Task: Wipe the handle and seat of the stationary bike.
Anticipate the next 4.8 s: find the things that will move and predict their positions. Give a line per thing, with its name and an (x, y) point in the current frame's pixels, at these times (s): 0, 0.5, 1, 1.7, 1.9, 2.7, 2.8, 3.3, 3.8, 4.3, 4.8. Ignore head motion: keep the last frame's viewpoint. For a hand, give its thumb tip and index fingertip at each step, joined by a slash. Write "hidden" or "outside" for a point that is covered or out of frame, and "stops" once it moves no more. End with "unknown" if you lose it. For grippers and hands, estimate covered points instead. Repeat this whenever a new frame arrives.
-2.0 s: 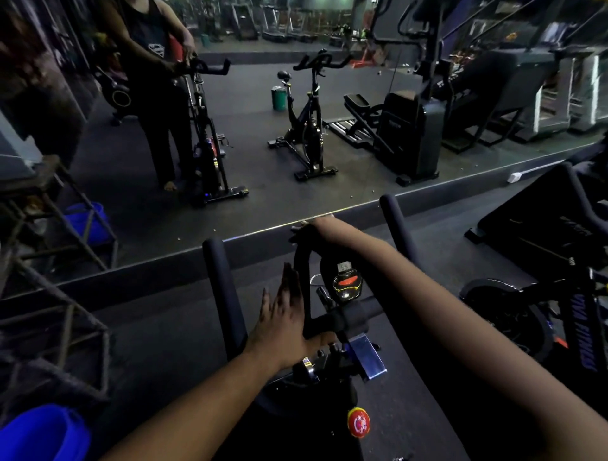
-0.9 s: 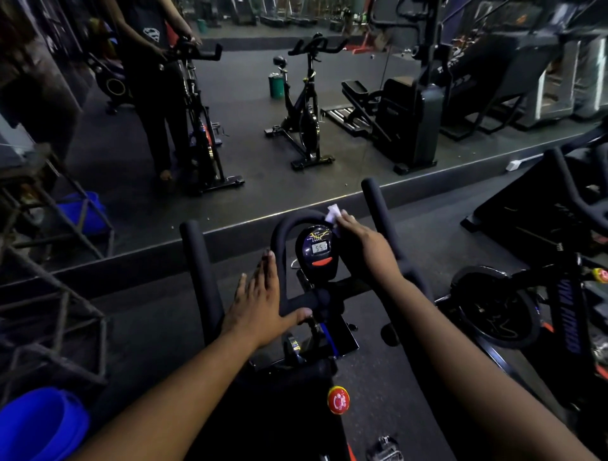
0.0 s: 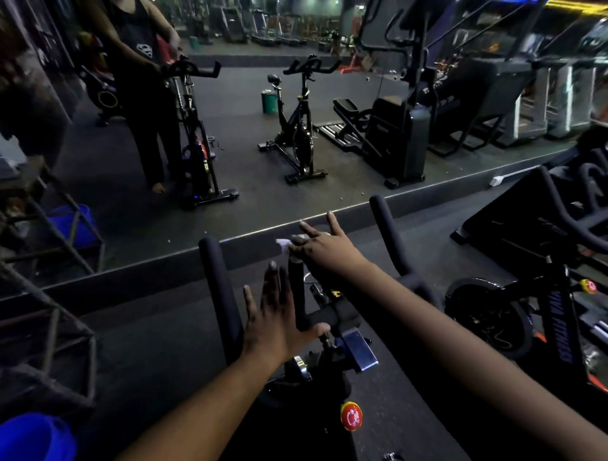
white wet wipe: (284, 244) (326, 224) (366, 274) (369, 341) (375, 342) (419, 334) (418, 338) (427, 324) (452, 309) (429, 305) (427, 314)
left hand: (329, 323)/(280, 268) (329, 322)/(298, 265) (327, 322)/(299, 268) (354, 330)/(357, 329) (347, 323)/(354, 324) (411, 363)/(400, 312) (408, 367)/(402, 316) (415, 383)/(418, 322) (411, 383)/(423, 326) (413, 386)/(421, 325) (416, 381)/(421, 321)
right hand: (303, 251)/(286, 238) (347, 224)/(345, 226) (386, 294)/(373, 270) (370, 334)/(366, 329) (391, 341)/(388, 351) (419, 341)/(414, 321) (417, 352)/(414, 326) (418, 353)/(432, 313) (446, 308)/(435, 307) (433, 316)/(425, 303) (431, 329)/(427, 307)

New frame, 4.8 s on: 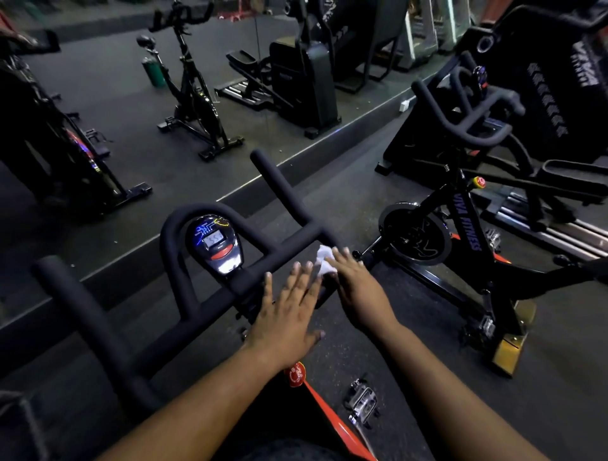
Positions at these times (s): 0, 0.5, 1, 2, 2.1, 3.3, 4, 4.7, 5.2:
white wet wipe: (326, 259) (304, 222) (306, 208) (291, 200) (300, 205) (281, 172) (284, 170) (248, 167) (282, 187)
left hand: (327, 327)/(316, 269) (318, 308)/(286, 240) (307, 290)/(296, 222) (296, 257)/(296, 214) (297, 260)/(297, 213) (293, 254)/(295, 217) stops
right hand: (331, 272)/(326, 252) (314, 238)/(306, 211) (309, 221)/(310, 202) (307, 225)/(291, 208) (313, 228)/(300, 218) (276, 180)/(273, 175) (284, 179)/(279, 178) (275, 179)/(262, 178) (307, 181)/(283, 178)

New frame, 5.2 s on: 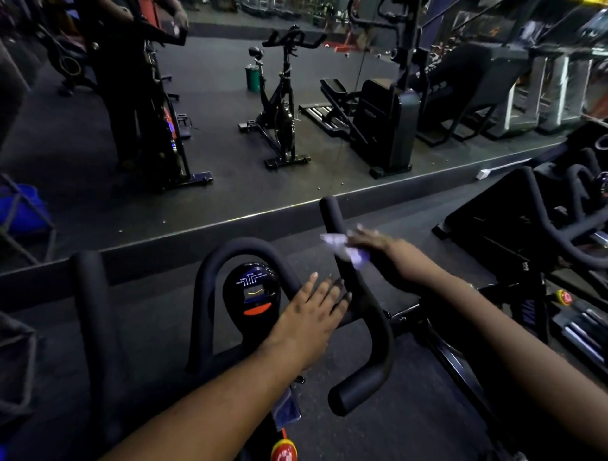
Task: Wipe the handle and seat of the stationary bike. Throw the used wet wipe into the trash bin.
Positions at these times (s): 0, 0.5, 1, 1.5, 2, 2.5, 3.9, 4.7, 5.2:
white wet wipe: (343, 248) (357, 268) (340, 201) (361, 270) (322, 304) (267, 402) outside hidden hidden
left hand: (331, 325)/(349, 285) (334, 322)/(351, 283) (331, 327)/(350, 284) (329, 329)/(347, 286) (279, 409)/(279, 340) outside/(243, 399) outside unknown
right hand: (373, 251)/(347, 238) (370, 296)/(351, 269) (342, 211)/(335, 217) (359, 291)/(357, 274) (329, 338)/(324, 306) (285, 458)/(276, 418) unknown

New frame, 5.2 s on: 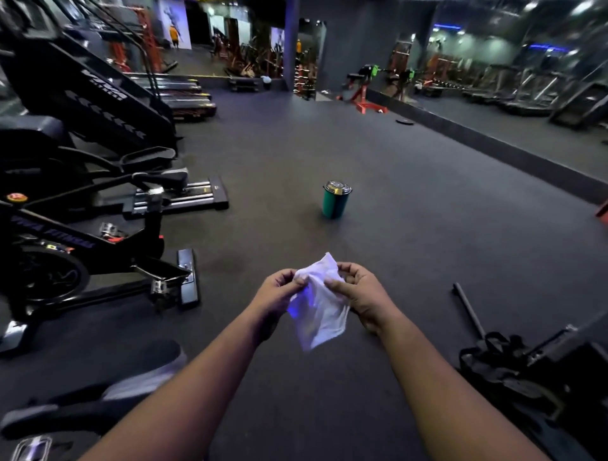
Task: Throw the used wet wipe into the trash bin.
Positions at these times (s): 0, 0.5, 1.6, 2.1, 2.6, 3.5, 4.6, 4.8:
white wet wipe: (318, 302) (312, 240) (295, 178) (294, 148) (299, 129) (294, 112) (314, 100) (316, 102)
left hand: (308, 278)/(309, 282) (297, 226)/(300, 232) (280, 169)/(282, 172) (284, 145)/(284, 142) (288, 123)/(288, 124) (287, 106)/(294, 116) (312, 96)/(314, 97) (315, 100)/(317, 98)
right hand: (324, 283)/(327, 272) (329, 227)/(325, 227) (312, 171)/(314, 169) (306, 148)/(307, 142) (312, 130)/(313, 130) (297, 109)/(296, 110) (320, 97)/(320, 97) (319, 101)/(320, 103)

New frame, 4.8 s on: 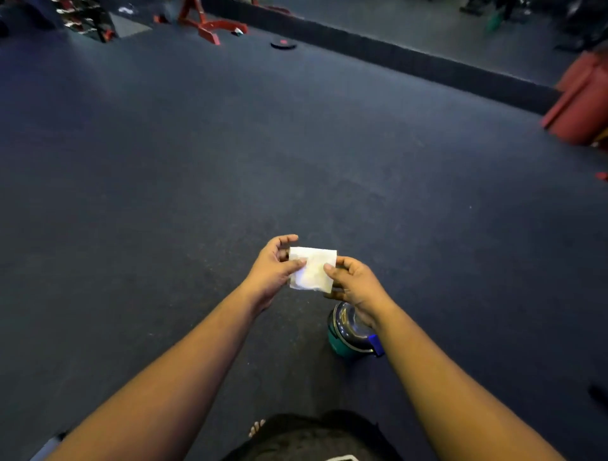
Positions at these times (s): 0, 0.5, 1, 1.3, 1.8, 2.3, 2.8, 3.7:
white wet wipe: (313, 269) (337, 259) (359, 241) (358, 222) (350, 225) (355, 238) (351, 255) (365, 280)
left hand: (304, 263)/(298, 241) (329, 254)/(330, 253) (347, 233)/(348, 233) (351, 213)/(351, 214) (345, 217)/(345, 219) (349, 227)/(351, 228) (350, 244)/(353, 245) (361, 271)/(363, 274)
right hand: (326, 265)/(324, 262) (343, 267)/(343, 263) (368, 248)/(368, 247) (363, 231)/(364, 232) (354, 231)/(355, 231) (357, 245)/(358, 247) (349, 261)/(348, 264) (362, 282)/(364, 287)

